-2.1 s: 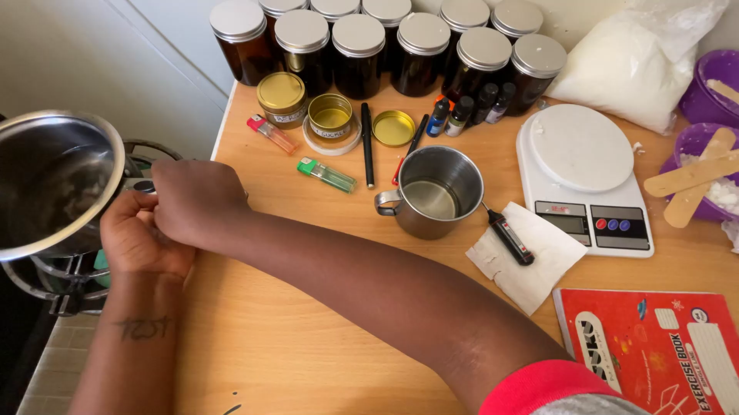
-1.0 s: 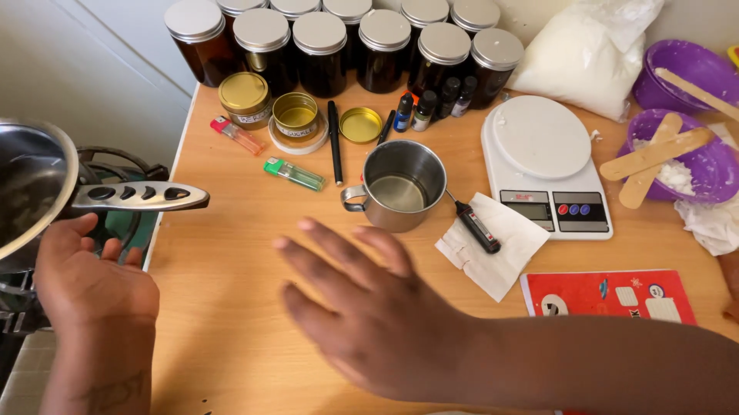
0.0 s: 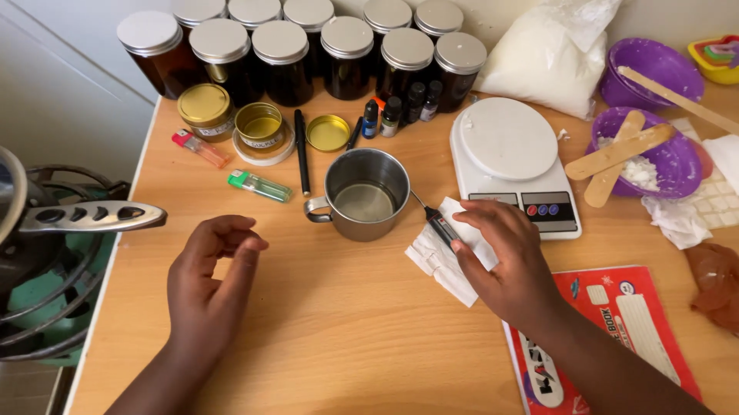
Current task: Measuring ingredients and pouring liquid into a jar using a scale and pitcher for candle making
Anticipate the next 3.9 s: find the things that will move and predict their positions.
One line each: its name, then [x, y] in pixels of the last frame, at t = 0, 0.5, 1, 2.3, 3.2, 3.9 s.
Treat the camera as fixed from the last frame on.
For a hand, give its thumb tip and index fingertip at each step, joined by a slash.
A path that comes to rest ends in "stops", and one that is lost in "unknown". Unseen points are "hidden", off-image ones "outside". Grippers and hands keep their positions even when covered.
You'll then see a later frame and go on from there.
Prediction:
black probe thermometer: [442, 228] [442, 228] [442, 234] [409, 233] stops
white paper napkin: [448, 254] [448, 254] [448, 254] [442, 293] [440, 299] [440, 299]
left hand: [251, 241]/[251, 227] [273, 253]/[292, 270] [281, 252]/[295, 269] [286, 255]/[298, 270] stops
right hand: [459, 243]/[456, 219] [460, 245]/[457, 224] [451, 263]/[453, 233] [439, 282]/[430, 280] [474, 235]/[523, 206] [465, 244]/[521, 198]

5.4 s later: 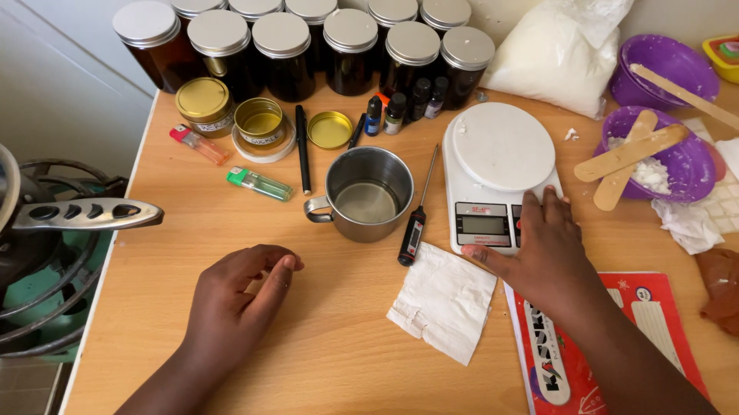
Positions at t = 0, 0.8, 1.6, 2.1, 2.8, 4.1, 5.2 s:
open gold tin with label: [260, 122] [260, 122] [260, 122] [260, 122] [260, 122] [259, 128] [416, 90]
left hand: [288, 262]/[298, 271] [294, 263]/[302, 272] [300, 266]/[308, 277] [302, 269]/[310, 280] [308, 276]/[314, 283] [312, 294]/[324, 284] [315, 291]/[323, 282]
right hand: [466, 250]/[527, 192] [543, 233]/[519, 221] [530, 234]/[514, 221] [546, 223]/[526, 208] [512, 223]/[495, 219] [263, 151]/[248, 103] [420, 122]/[394, 69]

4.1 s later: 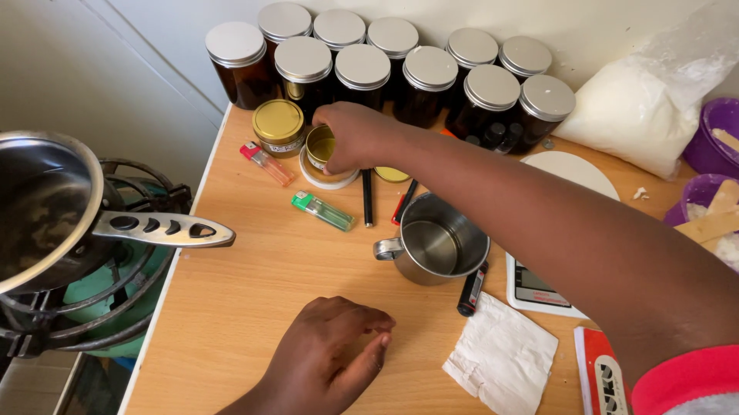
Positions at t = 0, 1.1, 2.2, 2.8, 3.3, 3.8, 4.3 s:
open gold tin with label: [323, 150] [515, 145] [594, 194] [597, 185] [593, 193] stops
left hand: [384, 341]/[392, 329] [387, 338]/[390, 326] [368, 304]/[373, 303] [370, 304]/[373, 303] [372, 306]/[374, 304] stops
right hand: [326, 174]/[315, 124] [509, 176]/[484, 117] [591, 217]/[558, 163] [591, 207]/[560, 154] [597, 211]/[573, 134] [623, 277]/[605, 265] [607, 298]/[624, 317]

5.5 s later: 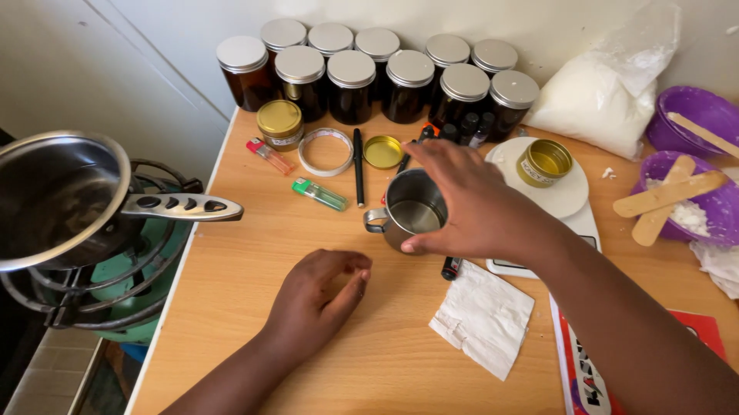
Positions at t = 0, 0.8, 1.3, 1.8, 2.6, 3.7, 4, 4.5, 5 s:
small oil bottle with pale green label: [442, 148] [442, 148] [442, 148] [446, 151] [415, 180] [412, 173] [413, 185] [401, 181] [399, 185]
black bottle cap: [448, 132] [448, 132] [448, 132] [454, 135] [427, 163] [438, 163] [437, 178] [463, 135] [462, 138]
left hand: [364, 275]/[370, 267] [381, 301]/[393, 290] [369, 283]/[379, 276] [393, 286]/[401, 287] [415, 146]/[430, 182] [421, 191]/[428, 171] [420, 206]/[427, 188] [389, 199]/[406, 173] [386, 195]/[403, 176]
right hand: [406, 250]/[405, 148] [463, 136]/[451, 116] [480, 104]/[469, 96] [445, 141]/[457, 145] [426, 128]/[444, 170] [453, 170]/[436, 147] [441, 181]/[429, 172] [467, 153]/[459, 125] [467, 154]/[459, 130]

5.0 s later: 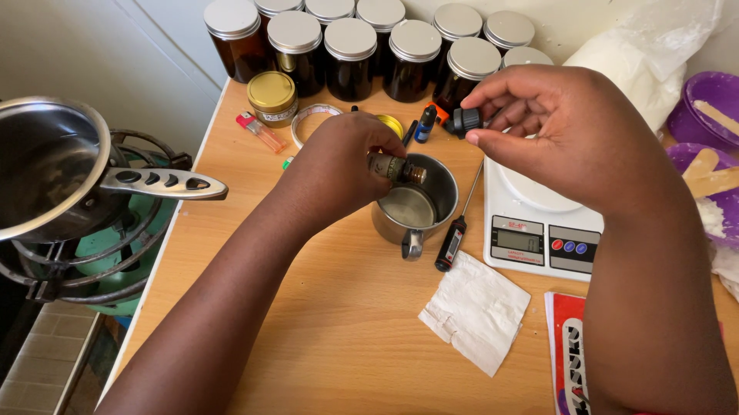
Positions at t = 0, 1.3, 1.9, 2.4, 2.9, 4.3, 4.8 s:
black bottle cap: [465, 121] [467, 120] [466, 121] [465, 124] [465, 128] [459, 138] [443, 147]
left hand: [381, 180]/[400, 160] [384, 175]/[401, 156] [384, 174]/[399, 157] [384, 174]/[402, 160] [390, 193]/[373, 182] [382, 194]/[369, 184] [410, 180]/[415, 166]
right hand: [470, 139]/[463, 111] [474, 138]/[465, 113] [472, 140]/[465, 113] [474, 140]/[464, 114] [471, 146]/[463, 121] [462, 156]/[455, 131] [457, 155]/[433, 135]

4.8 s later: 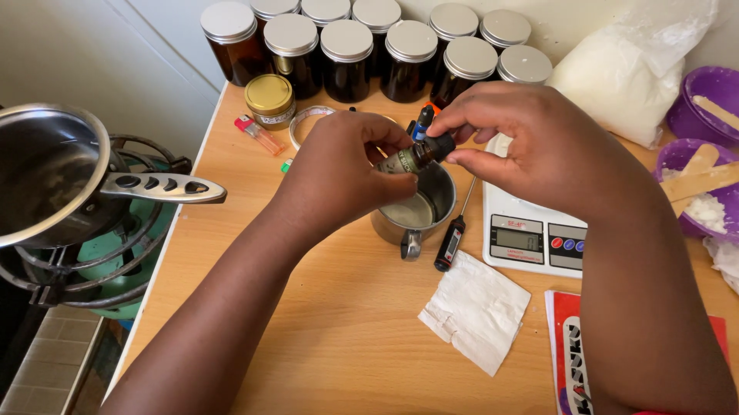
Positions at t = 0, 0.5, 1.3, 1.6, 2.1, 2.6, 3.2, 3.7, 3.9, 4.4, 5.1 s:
small oil bottle with pale green label: [402, 161] [403, 157] [412, 147] [420, 141] [455, 154] [436, 157] [436, 157] [430, 143] [425, 133] [436, 146] [436, 146]
black bottle cap: [438, 146] [433, 143] [444, 135] [446, 134] [466, 140] [417, 152] [417, 152] [417, 144] [415, 136] [441, 136] [441, 136]
small oil bottle with blue label: [423, 123] [423, 123] [423, 123] [423, 123] [423, 123] [423, 123] [423, 123] [423, 123] [423, 123] [405, 104] [409, 106]
left hand: [406, 181]/[411, 167] [415, 178]/[414, 153] [422, 160]/[431, 125] [422, 162]/[429, 117] [409, 119]/[409, 101] [414, 145]/[404, 123] [372, 206]/[354, 166] [353, 200]/[349, 175] [363, 150]/[369, 131] [389, 114]/[388, 96] [381, 108]/[391, 100]
right hand: [452, 155]/[428, 135] [449, 147]/[433, 130] [449, 115]/[484, 143] [443, 117]/[468, 149] [460, 141]/[480, 140] [460, 79]/[471, 110] [466, 214]/[456, 222] [419, 154]/[418, 137] [409, 152]/[413, 129] [430, 120]/[437, 122] [440, 126]/[454, 110]

